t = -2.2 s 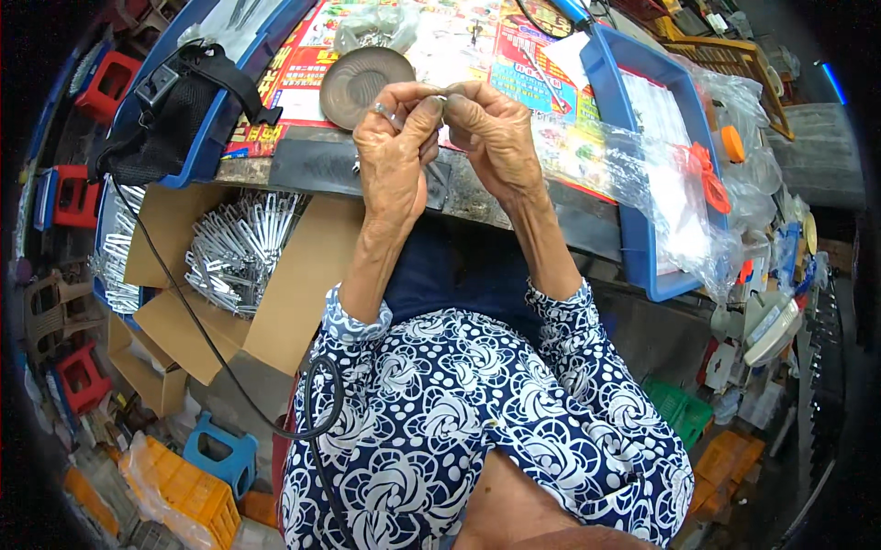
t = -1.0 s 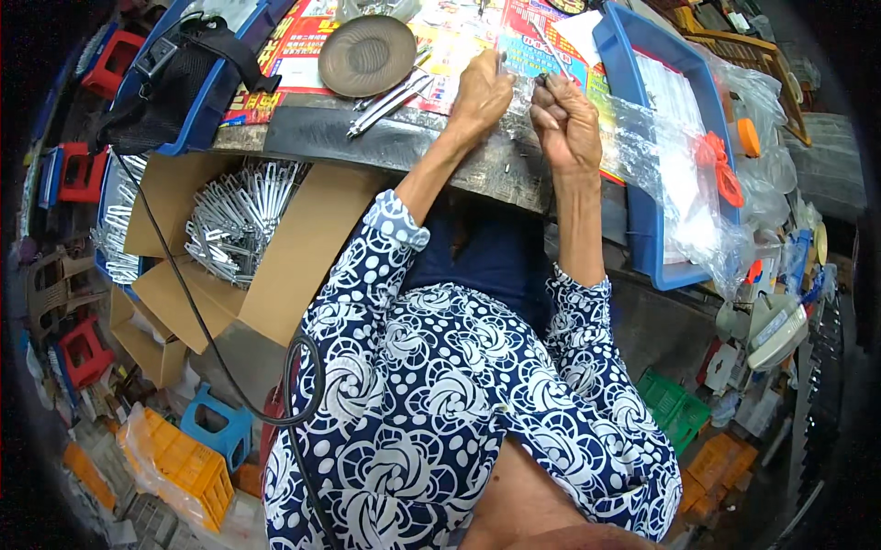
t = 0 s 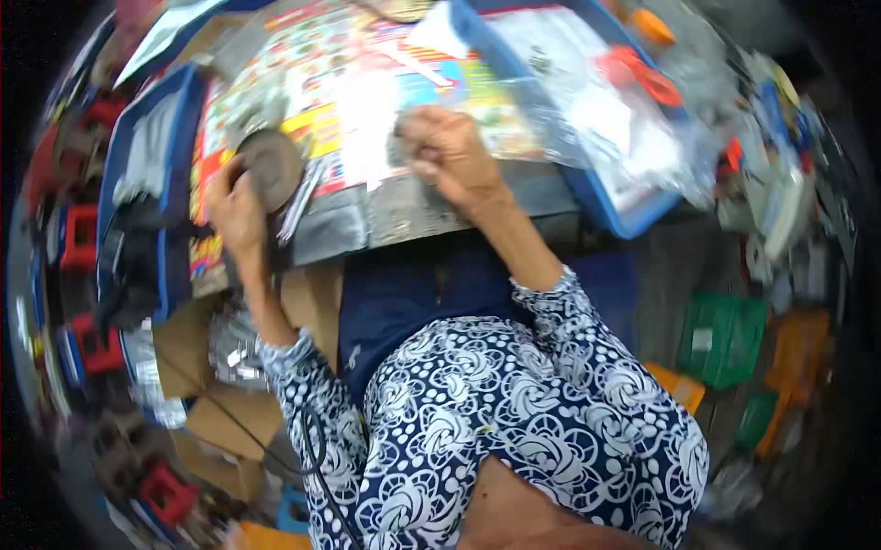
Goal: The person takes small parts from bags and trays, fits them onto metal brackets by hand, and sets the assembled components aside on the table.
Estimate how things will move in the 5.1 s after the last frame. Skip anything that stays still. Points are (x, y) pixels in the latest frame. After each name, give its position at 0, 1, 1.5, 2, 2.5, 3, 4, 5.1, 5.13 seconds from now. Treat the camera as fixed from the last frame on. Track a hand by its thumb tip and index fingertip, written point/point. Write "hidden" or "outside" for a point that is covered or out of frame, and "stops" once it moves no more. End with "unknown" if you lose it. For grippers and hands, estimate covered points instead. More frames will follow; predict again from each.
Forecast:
clear plastic bag of small parts: (482, 126) (482, 126) (495, 171) (485, 158) stops
slim silver metal bracket: hidden (350, 186) (350, 186) (350, 186) (350, 186) (350, 148) (352, 165) stops
left hand: (242, 176)/(240, 161) (362, 102)/(371, 91) (403, 132)/(433, 109) (328, 116)/(337, 104) (343, 149)/(342, 139) (350, 142)/(337, 128) (356, 128)/(366, 127) (381, 142)/(375, 129) (381, 143)/(375, 129)
right hand: (405, 126)/(405, 130) (430, 196)/(422, 207) (416, 181)/(407, 189) (445, 133)/(439, 141) (439, 129)/(433, 134) (440, 124)/(434, 131) (404, 116)/(401, 123) (391, 125)/(387, 130) (391, 125)/(387, 130)

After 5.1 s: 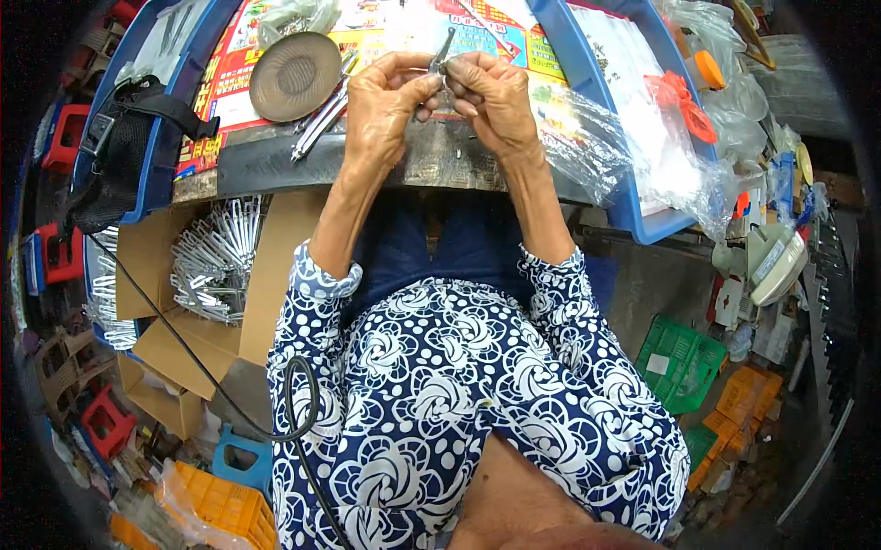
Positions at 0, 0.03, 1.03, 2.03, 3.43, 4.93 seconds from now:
slim silver metal bracket: (435, 71) (435, 71) (441, 75) (430, 72) (383, 75) (346, 73)
left hand: (441, 77)/(437, 64) (440, 78)/(437, 64) (440, 86)/(437, 69) (429, 84)/(429, 71) (375, 72)/(391, 71) (341, 76)/(354, 68)
right hand: (457, 64)/(449, 68) (457, 64)/(449, 68) (460, 68)/(451, 71) (448, 58)/(444, 61) (446, 10)/(438, 13) outside

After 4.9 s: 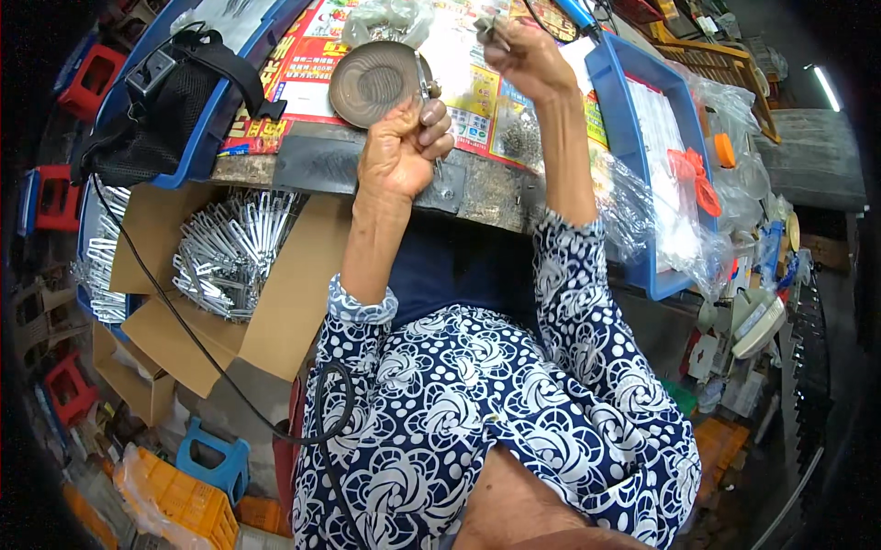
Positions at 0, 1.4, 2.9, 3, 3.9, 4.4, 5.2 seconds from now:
slim silver metal bracket: (425, 99) (452, 113) (481, 145) (480, 145) (457, 147) (443, 154) (433, 140)
left hand: (418, 100)/(429, 96) (451, 113)/(460, 112) (468, 152)/(471, 127) (467, 152)/(470, 127) (453, 152)/(459, 138) (449, 139)/(453, 135) (437, 122)/(442, 114)
right hand: (505, 18)/(485, 25) (476, 130)/(476, 127) (481, 148)/(481, 122) (480, 149)/(480, 123) (483, 150)/(473, 160) (467, 151)/(470, 149) (454, 129)/(459, 136)

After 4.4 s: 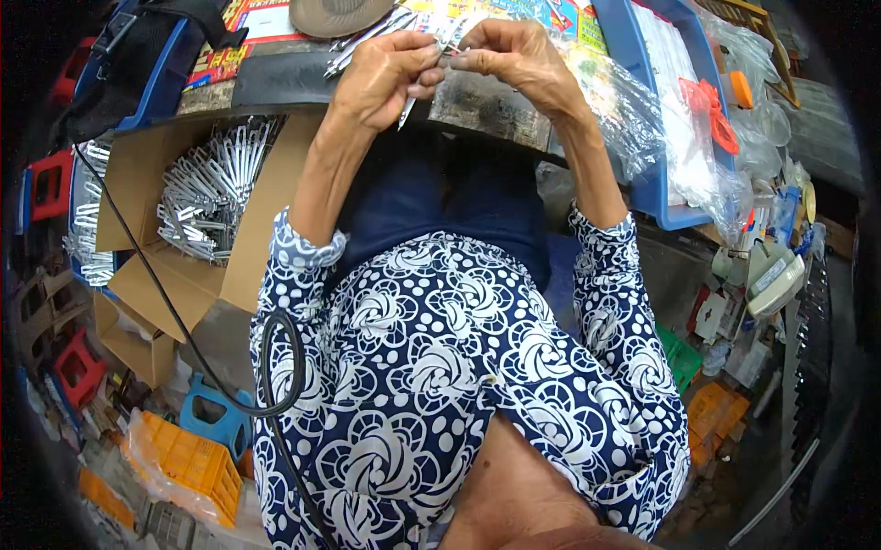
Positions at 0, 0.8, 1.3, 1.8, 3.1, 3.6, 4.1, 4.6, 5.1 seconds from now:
slim silver metal bracket: (429, 66) (418, 53) (414, 51) (428, 44) (443, 39) (442, 40) (437, 38) (436, 38) (428, 39)
left hand: (436, 50)/(441, 48) (423, 34)/(429, 28) (416, 31)/(421, 29) (431, 35)/(433, 33) (440, 43)/(438, 39) (440, 43)/(440, 39) (435, 41)/(434, 36) (433, 39)/(431, 35) (431, 38)/(427, 33)
right hand: (456, 60)/(460, 61) (440, 36)/(448, 48) (446, 33)/(452, 52) (452, 41)/(456, 55) (459, 43)/(462, 59) (449, 49)/(456, 60) (453, 45)/(453, 57) stops

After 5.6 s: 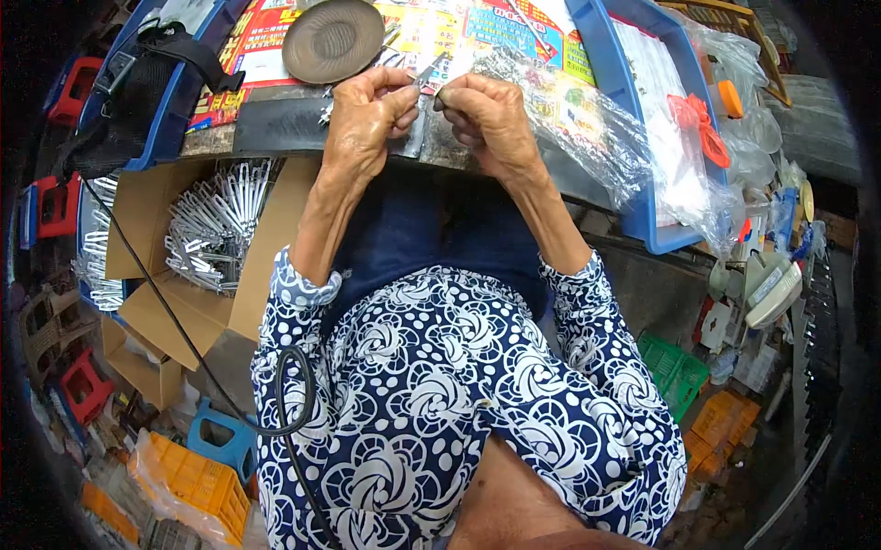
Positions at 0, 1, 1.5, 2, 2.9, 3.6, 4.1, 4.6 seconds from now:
slim silver metal bracket: (416, 84) (418, 97) (426, 101) (434, 104) (435, 94) (439, 85) stops
right hand: (449, 93)/(440, 104) (447, 105)/(441, 117) (448, 114)/(445, 129) (451, 108)/(442, 115) (441, 96)/(445, 95) (445, 88)/(443, 94) stops

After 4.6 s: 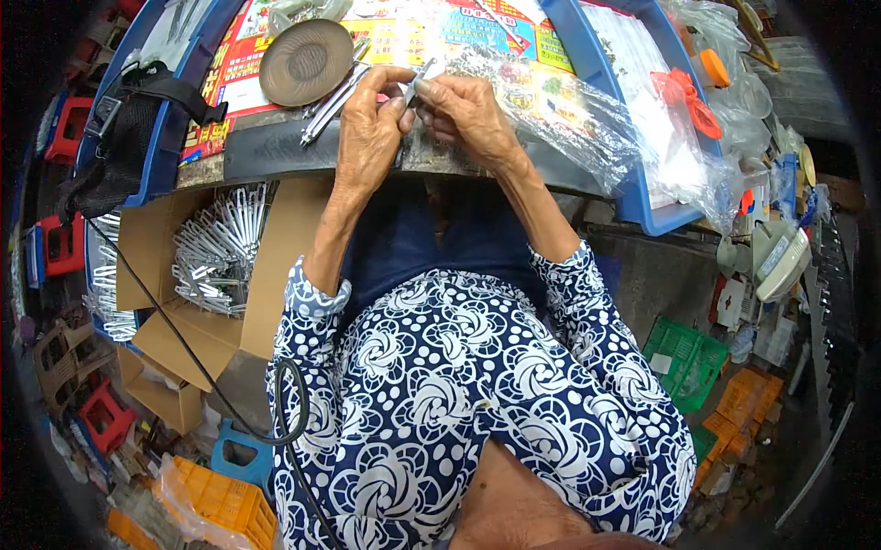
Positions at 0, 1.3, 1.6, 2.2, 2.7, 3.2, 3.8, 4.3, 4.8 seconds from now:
slim silver metal bracket: (410, 94) (393, 112) (389, 120) (400, 99) hidden hidden hidden (417, 62) (417, 62)
slim silver metal bracket: (497, 21) (497, 21) (497, 21) (492, 14) outside (436, 42) (389, 70) (391, 85) (408, 62)
left hand: (399, 101)/(414, 83) (396, 91)/(400, 89) (391, 93)/(396, 90) (413, 74)/(404, 57) (413, 70)/(412, 47) (435, 32)/(443, 25) (396, 48)/(408, 42) (400, 70)/(411, 62) (417, 76)/(428, 69)
right hand: (423, 93)/(415, 105) (567, 82)/(568, 69) (575, 41)/(571, 30) (505, 35)/(510, 30) (504, 17)/(512, 19) (458, 63)/(463, 49) (620, 67)/(615, 65) (613, 78)/(611, 75) (626, 57)/(627, 63)

